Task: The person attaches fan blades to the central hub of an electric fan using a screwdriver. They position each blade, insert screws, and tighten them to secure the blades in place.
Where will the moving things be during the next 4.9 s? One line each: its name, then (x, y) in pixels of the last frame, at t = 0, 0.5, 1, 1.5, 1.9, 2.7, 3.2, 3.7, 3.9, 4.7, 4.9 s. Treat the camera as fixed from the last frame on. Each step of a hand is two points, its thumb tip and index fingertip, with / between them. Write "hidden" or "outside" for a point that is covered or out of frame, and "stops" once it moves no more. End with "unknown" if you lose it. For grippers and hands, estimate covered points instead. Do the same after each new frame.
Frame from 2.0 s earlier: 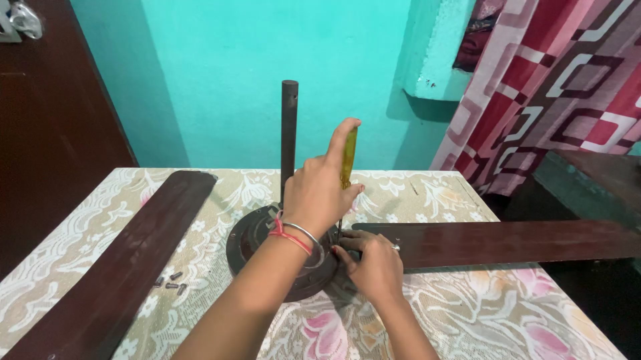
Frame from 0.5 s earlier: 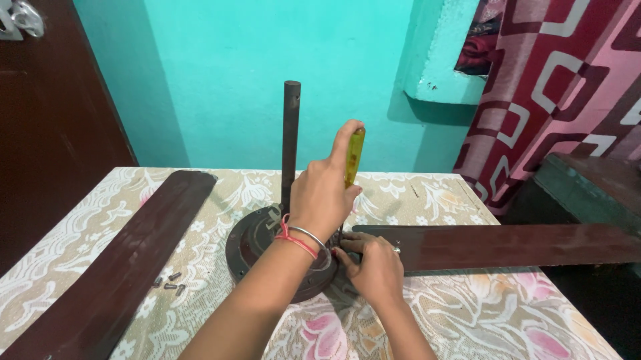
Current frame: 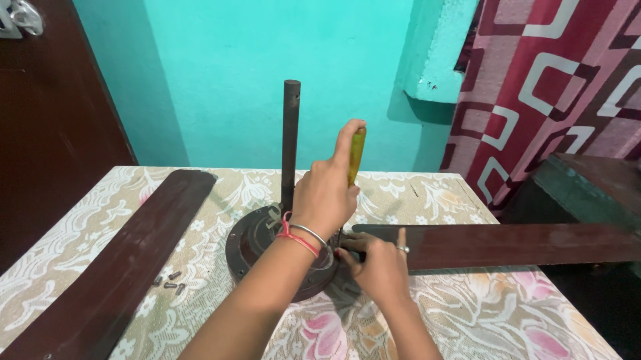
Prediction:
left hand: (354, 188)/(358, 116) (352, 188)/(357, 115) (351, 190)/(356, 116) (354, 190)/(356, 118) (360, 192)/(357, 118) (349, 190)/(353, 120) (355, 192)/(357, 119) (356, 189)/(359, 118) (368, 193)/(360, 120) (358, 189)/(354, 118) (356, 192)/(355, 120)

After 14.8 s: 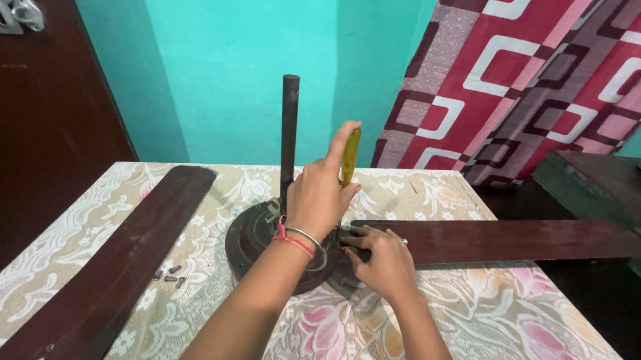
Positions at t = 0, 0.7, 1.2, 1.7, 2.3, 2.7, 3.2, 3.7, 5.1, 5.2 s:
yellow-handled screwdriver: (347, 176) (356, 175) (318, 183) (374, 324) (332, 356) (319, 346) stops
brown fan motor hub with downrod: (282, 244) (282, 244) (282, 244) (282, 244) (282, 244) (279, 246) (281, 246) (289, 243) (296, 253) (291, 254)
brown fan blade: (496, 240) (496, 240) (496, 240) (496, 240) (496, 240) (468, 244) (431, 202) (400, 175) (262, 151) (257, 152)
left hand: (357, 189)/(353, 118) (355, 192)/(364, 122) (330, 195)/(303, 132) (338, 327)/(371, 291) outside/(316, 343) (262, 307)/(251, 275) (290, 310)/(273, 296) (257, 303)/(248, 273) (259, 271)/(242, 256) (227, 241)/(219, 235)
right hand: (348, 252)/(344, 240) (346, 254)/(341, 240) (349, 250)/(344, 238) (349, 254)/(344, 239) (348, 253)/(345, 241) (307, 280)/(309, 261) (332, 263)/(325, 253) (337, 244)/(345, 237) (348, 243)/(333, 257) (346, 242)/(339, 263)

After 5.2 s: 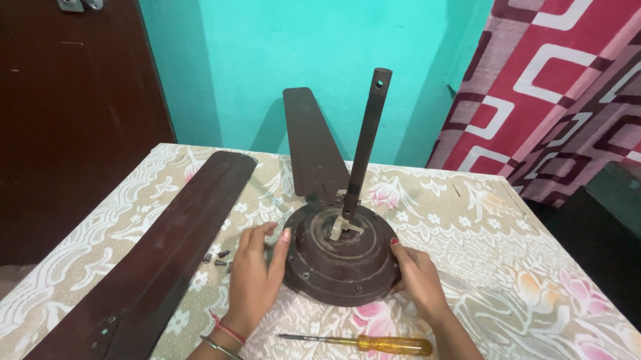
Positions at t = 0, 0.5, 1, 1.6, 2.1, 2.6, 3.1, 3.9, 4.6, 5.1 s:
brown fan motor hub with downrod: (342, 249) (341, 249) (329, 246) (332, 247) (334, 240) (330, 248) stops
brown fan blade: (312, 144) (305, 143) (298, 139) (292, 143) (278, 143) (282, 149) stops
brown fan blade: (170, 245) (170, 245) (170, 245) (170, 245) (170, 245) (157, 256) (166, 256) (140, 268) (165, 185) (369, 83)
left hand: (287, 232)/(274, 225) (291, 236)/(300, 246) (279, 234)/(286, 244) (277, 230)/(266, 223) (311, 242)/(290, 214) (280, 230)/(266, 214) (281, 230)/(270, 215) (284, 228)/(271, 215) (284, 233)/(263, 213) (261, 220)/(263, 201)
right hand: (396, 242)/(385, 262) (392, 251)/(378, 256) (380, 255)/(365, 248) (399, 247)/(392, 233) (307, 251)/(302, 240) (183, 286)/(78, 297) (178, 294)/(79, 294) (175, 288)/(134, 268) (193, 227)/(150, 205) (328, 174)/(300, 130)

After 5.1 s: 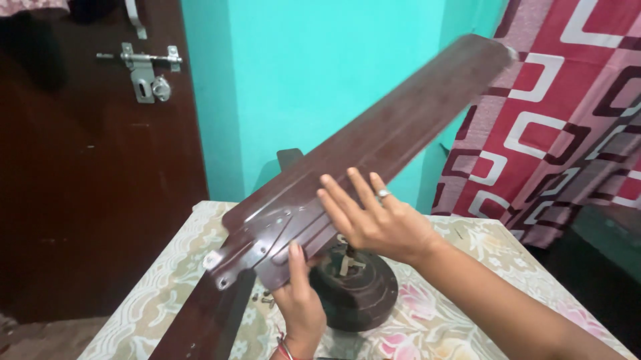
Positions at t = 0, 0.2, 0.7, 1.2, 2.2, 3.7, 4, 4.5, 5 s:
brown fan blade: (369, 155) (422, 161) (502, 249) (506, 303) (512, 302) (438, 287) stops
left hand: (297, 253)/(297, 239) (341, 223)/(342, 207) (442, 262)/(445, 262) (430, 298)/(437, 306) (389, 321)/(382, 293) (393, 310)/(384, 277) (397, 306)/(384, 292) (388, 302)/(381, 287) (388, 305)/(382, 287)
right hand: (345, 215)/(326, 187) (403, 203)/(387, 177) (487, 276)/(471, 244) (481, 329)/(465, 293) (450, 325)/(424, 288) (355, 315)/(339, 289) (263, 294)/(279, 291) (272, 302)/(273, 295) (278, 319)/(274, 316)

